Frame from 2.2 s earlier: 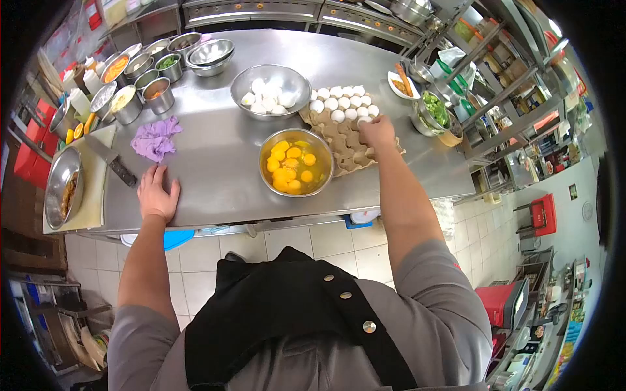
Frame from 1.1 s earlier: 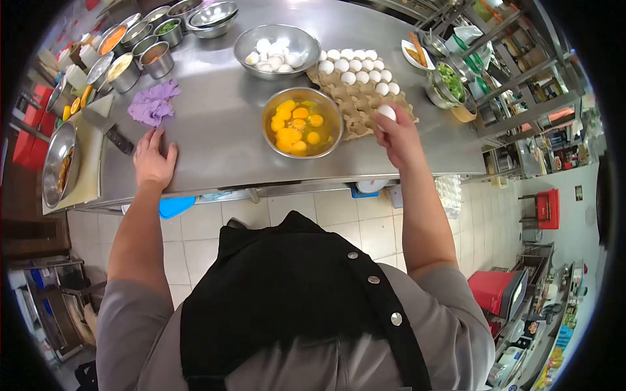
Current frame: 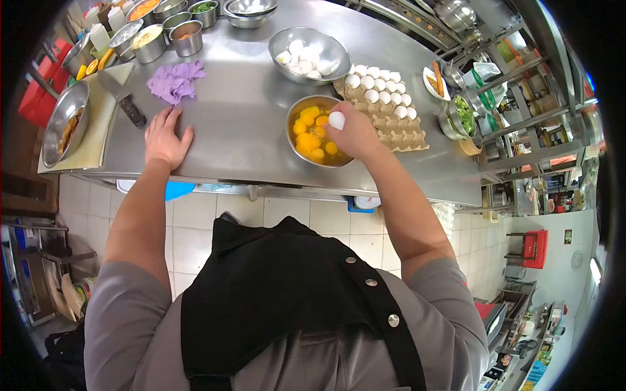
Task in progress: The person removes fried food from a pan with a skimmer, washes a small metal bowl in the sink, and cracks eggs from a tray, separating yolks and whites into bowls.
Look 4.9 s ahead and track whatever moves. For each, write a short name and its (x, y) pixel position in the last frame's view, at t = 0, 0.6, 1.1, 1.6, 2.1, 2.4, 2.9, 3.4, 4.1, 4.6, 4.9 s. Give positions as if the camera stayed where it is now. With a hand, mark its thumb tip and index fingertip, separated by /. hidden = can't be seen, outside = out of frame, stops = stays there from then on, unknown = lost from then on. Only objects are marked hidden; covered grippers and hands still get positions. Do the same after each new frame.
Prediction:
white egg: (336, 120) (359, 104) hidden hidden hidden hidden hidden hidden hidden hidden hidden
white egg: (401, 111) (401, 111) (401, 111) (403, 110) (427, 118) (430, 181) (419, 192) (419, 190) (347, 115) (338, 116) (339, 116)
right hand: (327, 126)/(337, 113) (344, 109)/(358, 98) (369, 18)/(390, 4) (400, 114)/(405, 116) (431, 120)/(427, 120) (426, 181)/(433, 175) (413, 193)/(425, 185) (413, 187)/(428, 180) (331, 124)/(341, 111) (323, 122)/(334, 113) (324, 122)/(336, 116)

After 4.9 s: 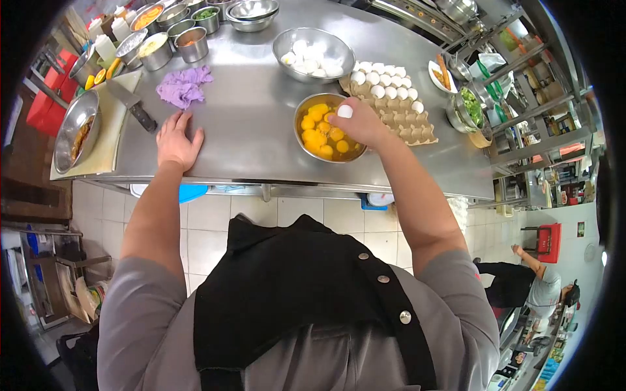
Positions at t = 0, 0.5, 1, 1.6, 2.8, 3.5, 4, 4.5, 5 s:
white egg: (345, 112) (342, 113) (341, 119) (343, 111) (336, 102) (345, 111) (352, 118) (356, 117) (356, 120)
right hand: (331, 119)/(342, 112) (329, 120)/(340, 112) (331, 111)/(333, 111) (330, 119)/(338, 110) (325, 104)/(338, 104) (334, 99)/(345, 106) (348, 101)/(341, 108) (362, 103)/(345, 104) (360, 107)/(342, 113)

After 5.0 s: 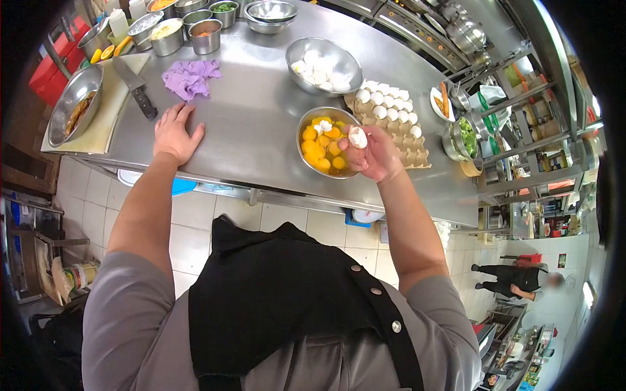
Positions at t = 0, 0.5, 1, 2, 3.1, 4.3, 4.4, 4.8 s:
white egg: (358, 138) (361, 138) (357, 136) (348, 88) (345, 83) stops
right hand: (364, 126)/(347, 130) (367, 122)/(349, 131) (369, 122)/(360, 138) (382, 121)/(360, 139) (320, 130)/(331, 123) (356, 58)/(360, 55) (361, 38)/(366, 36) (346, 45)/(339, 41)

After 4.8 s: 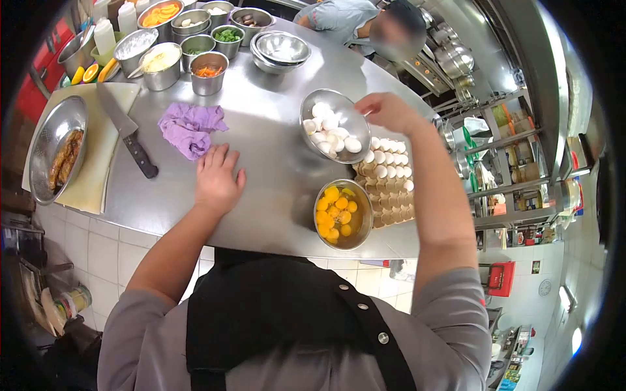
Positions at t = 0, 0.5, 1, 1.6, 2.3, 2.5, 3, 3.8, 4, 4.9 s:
white egg: (409, 185) hidden hidden (409, 184) (426, 237) (418, 253) (419, 259) (370, 210) (359, 209) (364, 200)
left hand: (239, 171)/(235, 153) (239, 171)/(233, 153) (221, 200)/(206, 180) stops
right hand: (368, 119)/(360, 110) (367, 117)/(355, 114) (414, 169)/(395, 165) (408, 188)/(414, 184) (427, 235)/(427, 228) (413, 254)/(421, 247) (413, 258)/(424, 252) (362, 217)/(368, 200) (352, 217)/(357, 199) (354, 208)/(359, 195)

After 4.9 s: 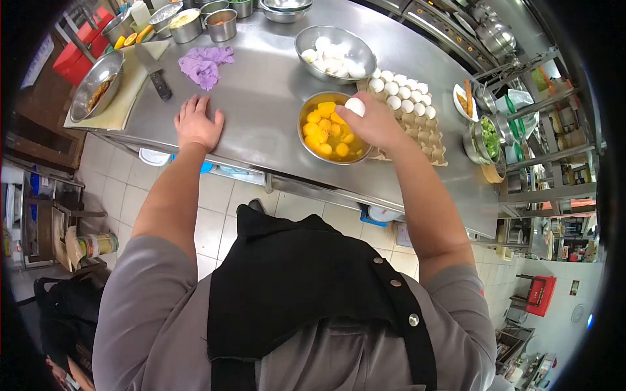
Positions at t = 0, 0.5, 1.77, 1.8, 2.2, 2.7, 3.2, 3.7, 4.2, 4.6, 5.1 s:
white egg: (355, 107) (415, 44) hidden hidden hidden hidden hidden hidden hidden hidden hidden
white egg: (393, 102) (393, 102) (458, 152) (458, 162) (434, 213) (391, 117) (352, 118) (354, 113) (379, 77) hidden hidden
right hand: (340, 111)/(352, 105) (385, 45)/(398, 37) (456, 149)/(453, 143) (455, 158)/(453, 152) (431, 211)/(444, 206) (376, 122)/(385, 107) (342, 122)/(350, 110) (341, 113)/(354, 106) (357, 79)/(367, 69) (370, 5)/outside (419, 92)/(422, 97)

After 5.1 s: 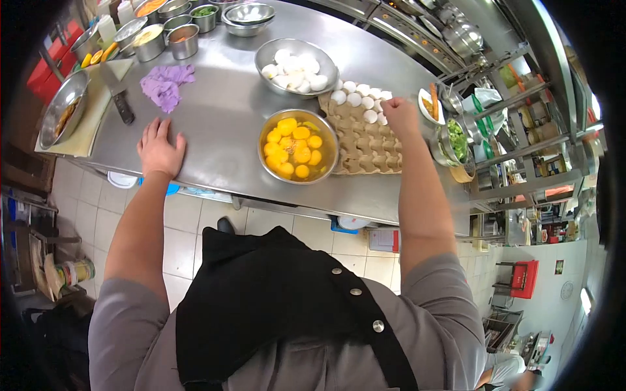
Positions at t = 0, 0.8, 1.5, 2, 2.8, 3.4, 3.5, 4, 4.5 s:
white egg: (371, 116) (371, 116) (370, 116) (388, 156) (412, 222) (406, 223) (409, 218) (380, 153) (313, 125)
right hand: (382, 102)/(385, 106) (366, 76)/(366, 82) (361, 103)/(370, 98) (369, 112)/(382, 112) (406, 225)/(419, 217) (403, 223)/(417, 215) (404, 219)/(410, 212) (368, 157)/(368, 142) (300, 134)/(309, 119)

